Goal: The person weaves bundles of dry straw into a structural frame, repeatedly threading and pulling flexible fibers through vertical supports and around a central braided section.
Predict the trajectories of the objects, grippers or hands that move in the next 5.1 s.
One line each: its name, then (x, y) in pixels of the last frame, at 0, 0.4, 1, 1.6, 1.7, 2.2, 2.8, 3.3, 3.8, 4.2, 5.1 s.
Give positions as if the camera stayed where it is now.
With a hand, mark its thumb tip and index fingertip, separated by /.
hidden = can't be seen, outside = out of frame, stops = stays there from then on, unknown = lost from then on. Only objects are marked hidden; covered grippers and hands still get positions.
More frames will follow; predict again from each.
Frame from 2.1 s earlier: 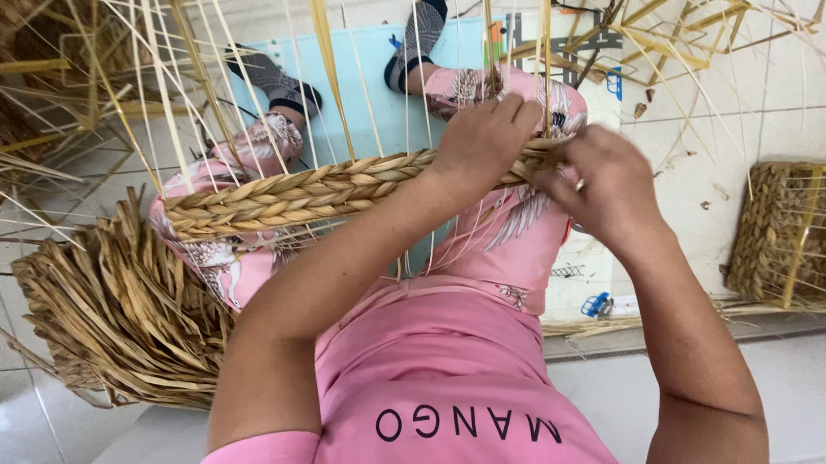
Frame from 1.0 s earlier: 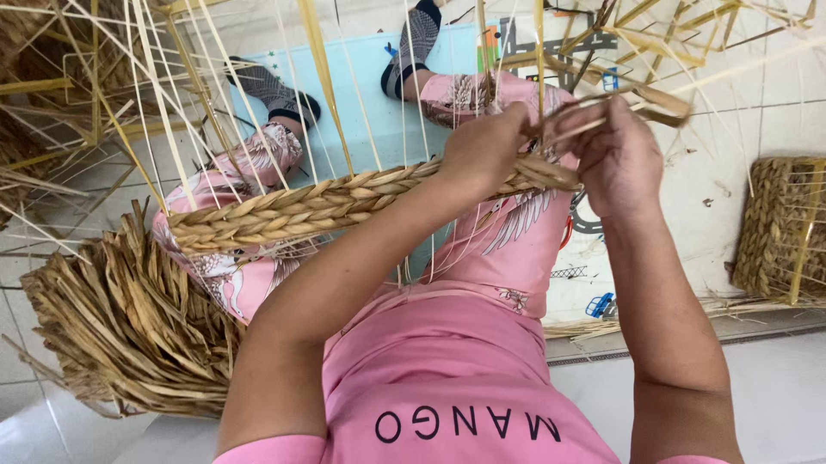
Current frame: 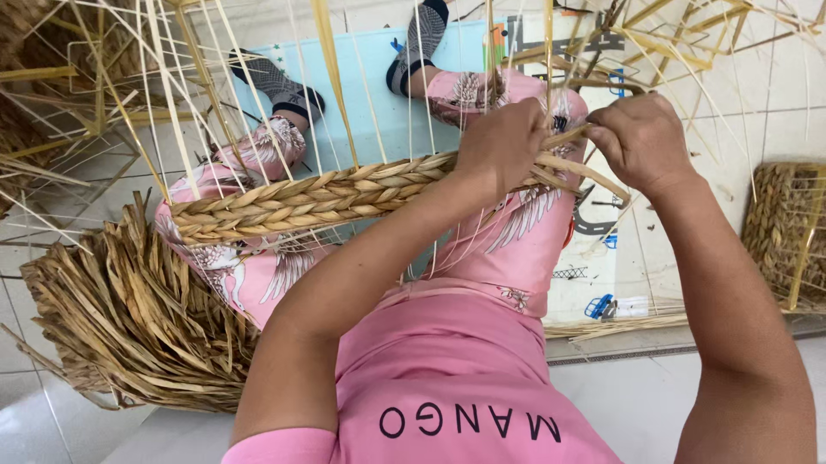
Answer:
basket frame with braided straw band: (368, 191) (363, 190) (365, 189) (357, 195) (357, 197) (361, 196) (361, 195) (341, 215) (404, 119) (409, 106) (264, 168)
bunch of straw weaving strands: (574, 139) (575, 150) (570, 147) (562, 109) (563, 124) (547, 113) (564, 130) (601, 108) (577, 119) hidden hidden
left hand: (543, 130)/(531, 129) (534, 126)/(524, 116) (534, 132)/(526, 113) (535, 137)/(531, 125) (536, 140)/(538, 120) (533, 137)/(528, 128) (533, 135)/(527, 122) (439, 188)/(437, 167) (188, 307)/(186, 302) (308, 275)/(312, 274) (316, 221)/(322, 226)
right hand: (591, 132)/(597, 125) (623, 126)/(622, 111) (559, 181)/(570, 167) (539, 161)/(551, 160) (553, 148)/(555, 150) (553, 82)/(559, 69) (575, 102)/(588, 113) (623, 79)/(625, 62) (568, 74)/(559, 69) (490, 81)/(485, 80) (306, 208)/(291, 206)

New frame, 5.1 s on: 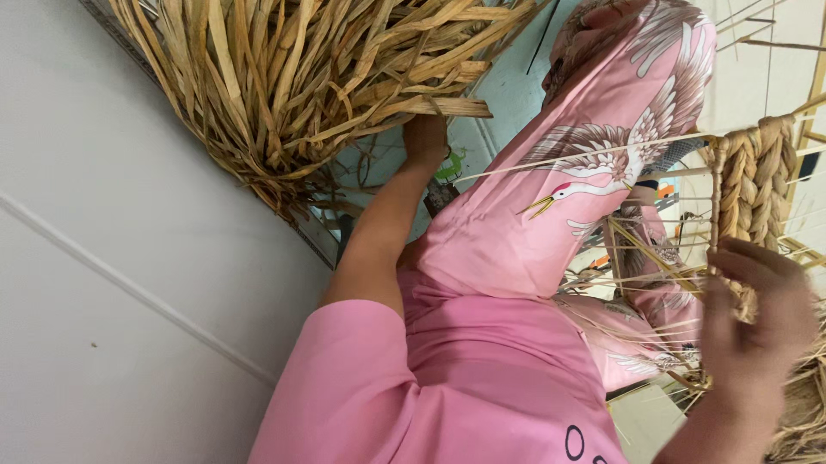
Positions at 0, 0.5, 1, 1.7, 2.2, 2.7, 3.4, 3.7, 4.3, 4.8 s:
basket frame with braided straw band: (751, 213) (777, 334) (777, 334) (777, 334) (823, 406) outside (765, 291) (749, 280) (798, 311) (766, 310)
bunch of straw weaving strands: hidden hidden hidden hidden (658, 344) (639, 315) (609, 301) (603, 297) (623, 318) (627, 286)
thin brown straw strand: hidden (662, 144) (618, 298) (723, 338) outside stops
left hand: (446, 121)/(440, 128) (627, 267)/(651, 241) (516, 396)/(528, 381) (668, 416)/(669, 400) (809, 418)/(802, 408) (742, 376)/(747, 377) (768, 341)/(781, 315) (754, 336)/(758, 317) (742, 345)/(742, 321) (730, 354)/(742, 345)
right hand: (719, 279)/(727, 269) (689, 301)/(685, 281) (728, 349)/(752, 315) (748, 425)/(770, 409) (765, 390)/(776, 386) outside (727, 347)/(736, 340) (731, 339)/(714, 325) (779, 391)/(788, 382) (740, 359)/(746, 356)

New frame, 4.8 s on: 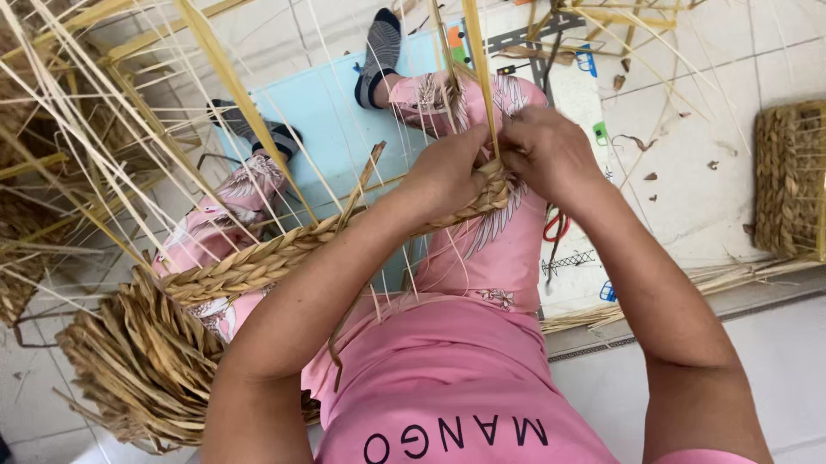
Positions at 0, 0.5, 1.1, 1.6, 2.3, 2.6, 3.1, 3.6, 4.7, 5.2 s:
basket frame with braided straw band: (333, 241) (344, 227) (335, 221) (338, 216) stops
bunch of straw weaving strands: (490, 157) (468, 174) (448, 179) (442, 142) (495, 145) (449, 169) (462, 153) (425, 151) (409, 138) (436, 161)
left hand: (487, 171)/(488, 147) (488, 115)/(465, 90) (373, 166)/(375, 154) (413, 167)/(406, 121) (490, 131)/(473, 126) (479, 140)/(474, 105) (462, 172)/(432, 162) (410, 152)/(407, 152) (408, 151)/(400, 103) (439, 204)/(424, 167)
right hand: (502, 157)/(504, 146) (518, 130)/(504, 119) (488, 134)/(484, 124) (492, 134)/(502, 130) (503, 126)/(500, 121) (477, 119)/(462, 103) (471, 115)/(463, 107) (445, 145)/(447, 123) (457, 159)/(443, 149) (452, 127)/(445, 123)

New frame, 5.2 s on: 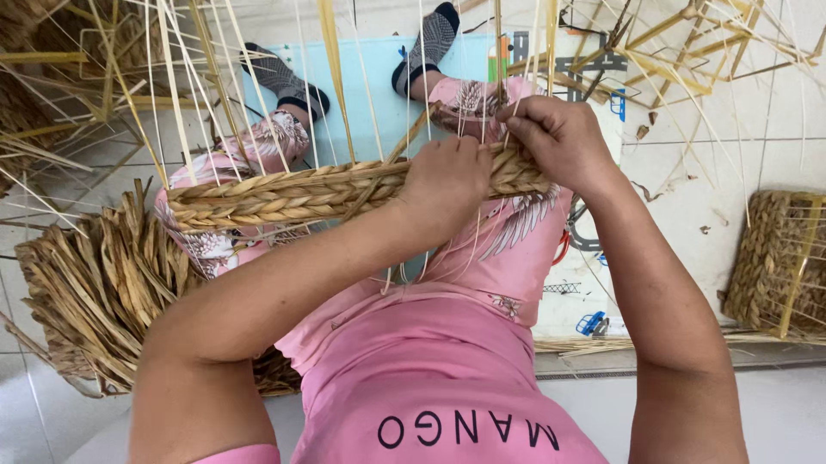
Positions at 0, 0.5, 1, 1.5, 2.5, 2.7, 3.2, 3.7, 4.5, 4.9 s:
bunch of straw weaving strands: (490, 152) (464, 154) (470, 113) (441, 119) (439, 147) (437, 157) (450, 162) (442, 193) (434, 203) (447, 190)
left hand: (485, 194)/(480, 155) (442, 160)/(448, 150) (483, 141)/(484, 137) (495, 172)/(507, 156) (422, 144)/(423, 131) (422, 146)/(427, 131) (424, 186)/(420, 172) (371, 169)/(376, 149) (440, 131)/(438, 108) (400, 219)/(405, 212)
right hand: (513, 124)/(506, 118) (483, 148)/(490, 128) (500, 149)/(506, 143) (488, 139)/(490, 127) (489, 131)/(489, 128) (454, 153)/(455, 133) (462, 141)/(469, 137) (466, 133)/(474, 132) (468, 164)/(453, 148) (462, 138)/(456, 132)

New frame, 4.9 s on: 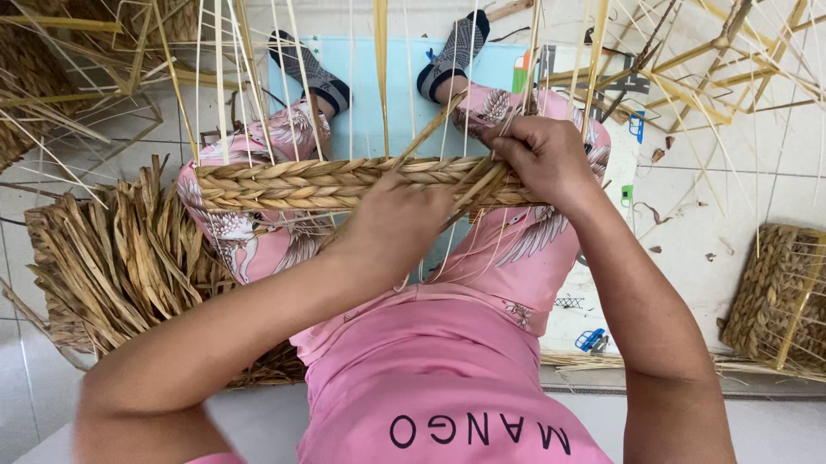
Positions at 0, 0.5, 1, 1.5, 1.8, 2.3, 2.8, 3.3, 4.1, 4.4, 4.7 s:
basket frame with braided straw band: (387, 183) (386, 181) (387, 183) (386, 179) (388, 179) (402, 177) (403, 183) (395, 180) (379, 177) (370, 176) (400, 179)
bunch of straw weaving strands: (475, 191) (455, 197) (455, 193) (455, 193) (453, 198) (468, 188) (435, 192) (431, 199) (438, 174) (434, 198) (431, 215)
thin brown straw strand: (400, 161) (445, 126) (447, 135) (469, 138) (494, 151) hidden hidden hidden hidden hidden hidden
left hand: (429, 214)/(434, 208) (446, 124)/(435, 103) (440, 136)/(443, 108) (462, 134)/(460, 130) (479, 154)/(478, 149) (499, 159)/(493, 140) (472, 193)/(473, 177) (429, 157)/(439, 151) (459, 143)/(460, 136) (439, 160)/(432, 155) (193, 174)/(201, 169)
right hand: (497, 141)/(491, 134) (497, 146)/(495, 141) (492, 145)/(501, 145) (502, 147)/(505, 129) (508, 171)/(506, 163) (508, 173)/(510, 168) (507, 136)/(518, 143) (472, 163)/(483, 148) (473, 142)/(474, 133) (474, 130)/(470, 129) (493, 135)/(490, 133)

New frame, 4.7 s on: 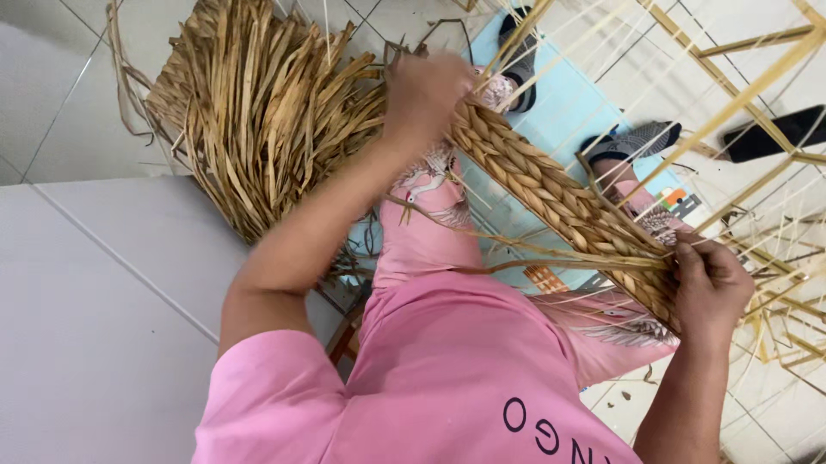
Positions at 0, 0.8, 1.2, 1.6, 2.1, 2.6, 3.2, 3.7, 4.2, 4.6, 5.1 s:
basket frame with braided straw band: (568, 213) (587, 210) (585, 209) (611, 210) (614, 213) (600, 208) (586, 209) (583, 206) (578, 207) (585, 209) (575, 204)
bunch of straw weaving strands: (568, 258) (594, 262) (581, 252) (577, 249) (611, 245) hidden hidden hidden hidden hidden hidden
wide pale straw strand: hidden (274, 103) (292, 43) (518, 156) (547, 159) (544, 178) (532, 189) (530, 180) (548, 208) (563, 215) (600, 153)
left hand: (457, 85)/(461, 85) (281, 121)/(276, 120) (272, 84)/(268, 88) (459, 146)/(466, 133) (545, 190)/(577, 145) (663, 231)/(672, 218) (648, 241)/(655, 232) (648, 229)/(662, 226) (639, 189)/(653, 182) (643, 188)/(658, 180) (711, 186)/(695, 185)
right hand: (684, 247)/(682, 243) (734, 274)/(736, 272) (732, 257)/(734, 254) (682, 220)/(704, 184) (724, 238)/(741, 233) (692, 254)/(706, 235) (661, 266)/(668, 263) (674, 225)/(678, 227) (674, 224)/(679, 227) (650, 221)/(656, 218) (650, 230)/(659, 232)

